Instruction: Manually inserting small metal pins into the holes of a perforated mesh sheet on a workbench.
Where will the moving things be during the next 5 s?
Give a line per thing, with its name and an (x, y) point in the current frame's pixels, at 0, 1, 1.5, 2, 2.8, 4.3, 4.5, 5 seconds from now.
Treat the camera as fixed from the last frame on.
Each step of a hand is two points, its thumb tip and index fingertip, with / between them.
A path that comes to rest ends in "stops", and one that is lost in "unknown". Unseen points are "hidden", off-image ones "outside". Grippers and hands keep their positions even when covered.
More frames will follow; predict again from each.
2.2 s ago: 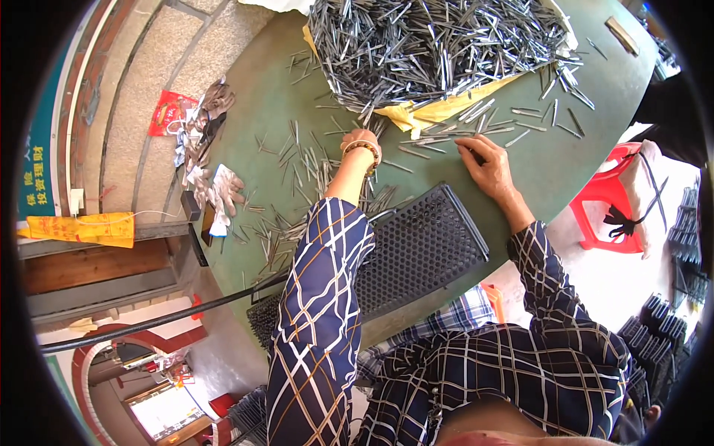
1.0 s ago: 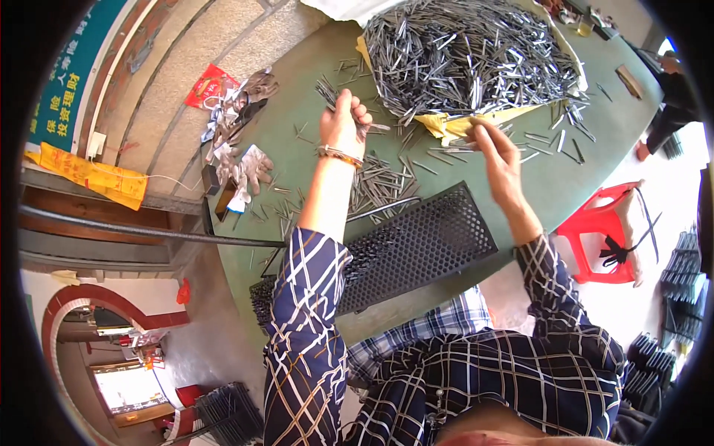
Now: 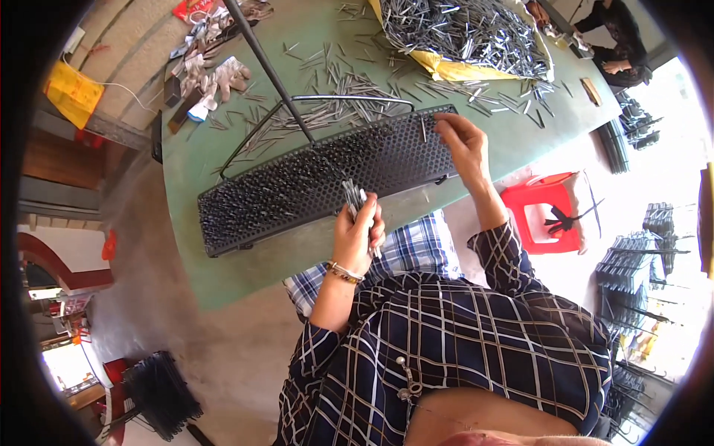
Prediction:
bundle of metal pins: (358, 207) (353, 233) (349, 249) (362, 261) (261, 253) (343, 236) (343, 229) (347, 223)
left hand: (371, 199)/(374, 202) (361, 224)/(368, 232) (346, 231)/(362, 240) (350, 242)/(368, 249) (272, 239)/(269, 241) (350, 227)/(358, 222) (350, 223)/(355, 219) (362, 221)/(364, 217)
right hand: (438, 127)/(433, 119) (376, 244)/(373, 238) (404, 211)/(400, 194) (402, 207)/(402, 205) (381, 156)/(380, 140) (349, 176)/(345, 166) (347, 207)/(349, 203) (366, 164)/(363, 164)

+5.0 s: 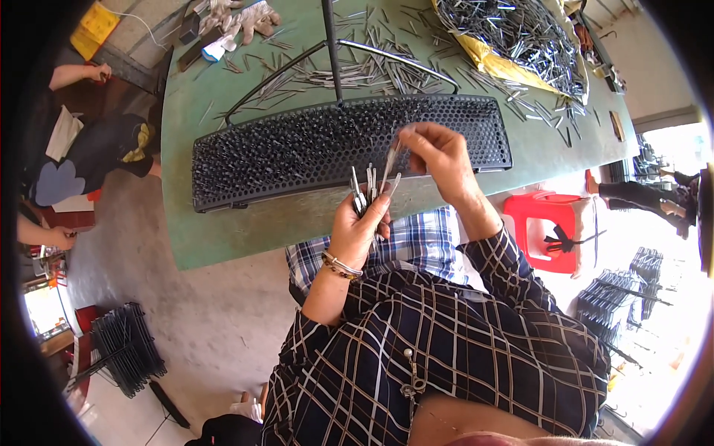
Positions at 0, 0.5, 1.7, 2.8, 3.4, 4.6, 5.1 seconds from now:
bundle of metal pins: (366, 196) (369, 201) (371, 197) (380, 199) (369, 214) stops
thin metal pin: (389, 165) (368, 151) hidden hidden hidden hidden hidden
thin metal pin: hidden hidden hidden (385, 168) (349, 143) hidden hidden
left hand: (385, 197)/(386, 194) (383, 197)/(386, 193) (386, 188)/(390, 187) (393, 198)/(400, 191) (379, 206)/(389, 203) (377, 210)/(385, 209) (376, 208)/(384, 207)
right hand: (405, 135)/(400, 134) (394, 121)/(398, 106) (399, 124)/(401, 105) (394, 147)/(391, 141) (355, 135)/(355, 128) (341, 152)/(340, 143) (343, 148)/(342, 139)

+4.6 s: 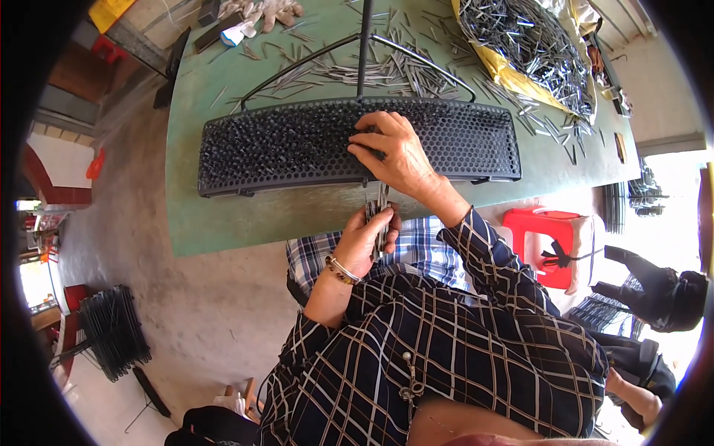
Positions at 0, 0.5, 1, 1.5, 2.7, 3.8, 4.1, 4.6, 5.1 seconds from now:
bundle of metal pins: (377, 215) (377, 214) (363, 195) (375, 195) (367, 201) (372, 203) stops
left hand: (387, 209)/(394, 209) (387, 208)/(394, 207) (381, 195)/(386, 199) (380, 203)/(392, 201) (375, 192)/(387, 190) (383, 192)/(388, 189) (383, 194)/(389, 190) (379, 196)/(388, 193) (379, 190)/(387, 188)
right hand: (358, 149)/(358, 139) (360, 145)/(360, 136) (375, 172)/(370, 172) (382, 165)/(378, 165) (382, 168)/(380, 165) (395, 132)/(394, 119) (382, 137)/(382, 125) (381, 146)/(378, 133) (383, 174)/(383, 164)

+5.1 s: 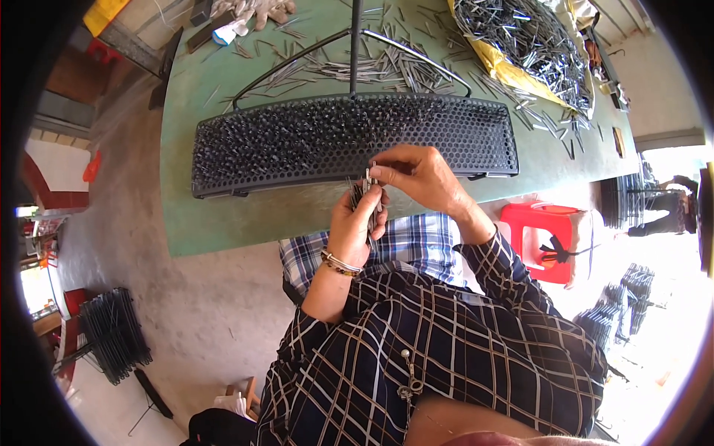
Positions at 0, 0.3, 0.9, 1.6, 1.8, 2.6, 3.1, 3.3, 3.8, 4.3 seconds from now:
bundle of metal pins: (367, 201) (378, 198) (369, 202) (357, 206) (353, 205) (327, 216) (335, 205) (322, 201) (330, 211) hidden
left hand: (374, 188)/(382, 186) (387, 183)/(398, 180) (375, 189)/(384, 189) (367, 195)/(376, 194) (360, 196)/(371, 195) (317, 195)/(337, 190) (346, 196)/(348, 192) (334, 193)/(338, 192) (337, 203)/(345, 200) unknown
right hand: (377, 171)/(377, 161) (397, 131)/(398, 121) (387, 142)/(387, 134) (364, 176)/(365, 175) (360, 174)/(360, 172) (339, 143)/(340, 139) (344, 177)/(340, 165) (346, 154)/(342, 141) (327, 143)/(323, 130) (327, 150)/(322, 138)

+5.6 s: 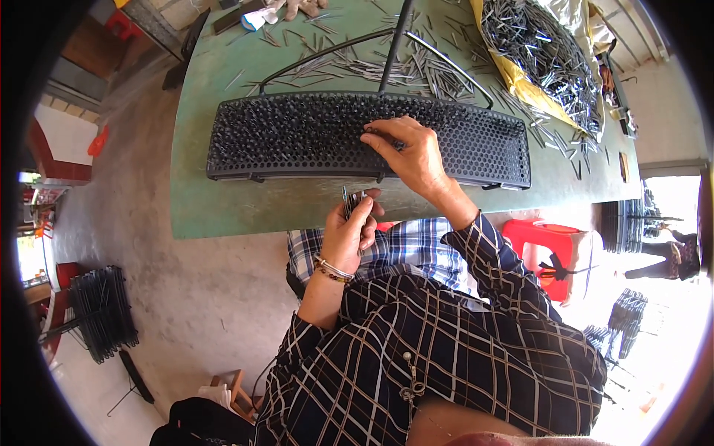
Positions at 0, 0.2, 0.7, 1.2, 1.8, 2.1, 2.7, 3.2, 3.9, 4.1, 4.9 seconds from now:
bundle of metal pins: (355, 207) (356, 207) (359, 206) (362, 208) (361, 212) (368, 216) (369, 212) (357, 212) (362, 212) (361, 214) (347, 219)
right hand: (371, 140)/(372, 126) (372, 140)/(373, 127) (372, 145)/(370, 130) (368, 151)/(363, 137) (375, 152)/(367, 137) (374, 153)/(361, 136) (374, 179)/(372, 181) (356, 142)/(355, 132) (373, 143)/(374, 136) (375, 137)/(377, 131) (357, 185)/(357, 178)

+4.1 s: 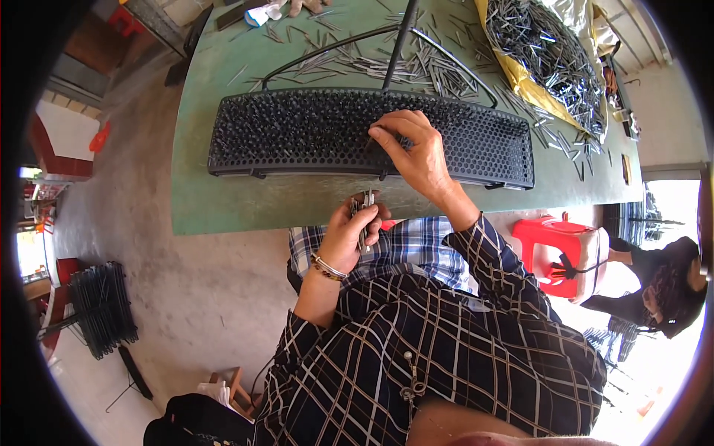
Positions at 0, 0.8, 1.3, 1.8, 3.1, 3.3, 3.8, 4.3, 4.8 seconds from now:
bundle of metal pins: (364, 212) (349, 216) (348, 217) (344, 215) (353, 222) (363, 226) stops
thin metal pin: hidden hidden hidden hidden hidden (375, 173) (367, 144) hidden hidden
left hand: (371, 204)/(380, 195) (358, 200)/(367, 189) (352, 201)/(361, 194) (350, 199)/(357, 187) (360, 204)/(373, 196) (375, 208)/(387, 198) stops
right hand: (379, 134)/(381, 128) (360, 182)/(360, 175) (353, 139)/(350, 124) (351, 166)/(349, 152) (359, 188)/(355, 179) (382, 154)/(380, 153) (374, 136)/(376, 127) (368, 145)/(370, 134) (366, 155)/(367, 143)

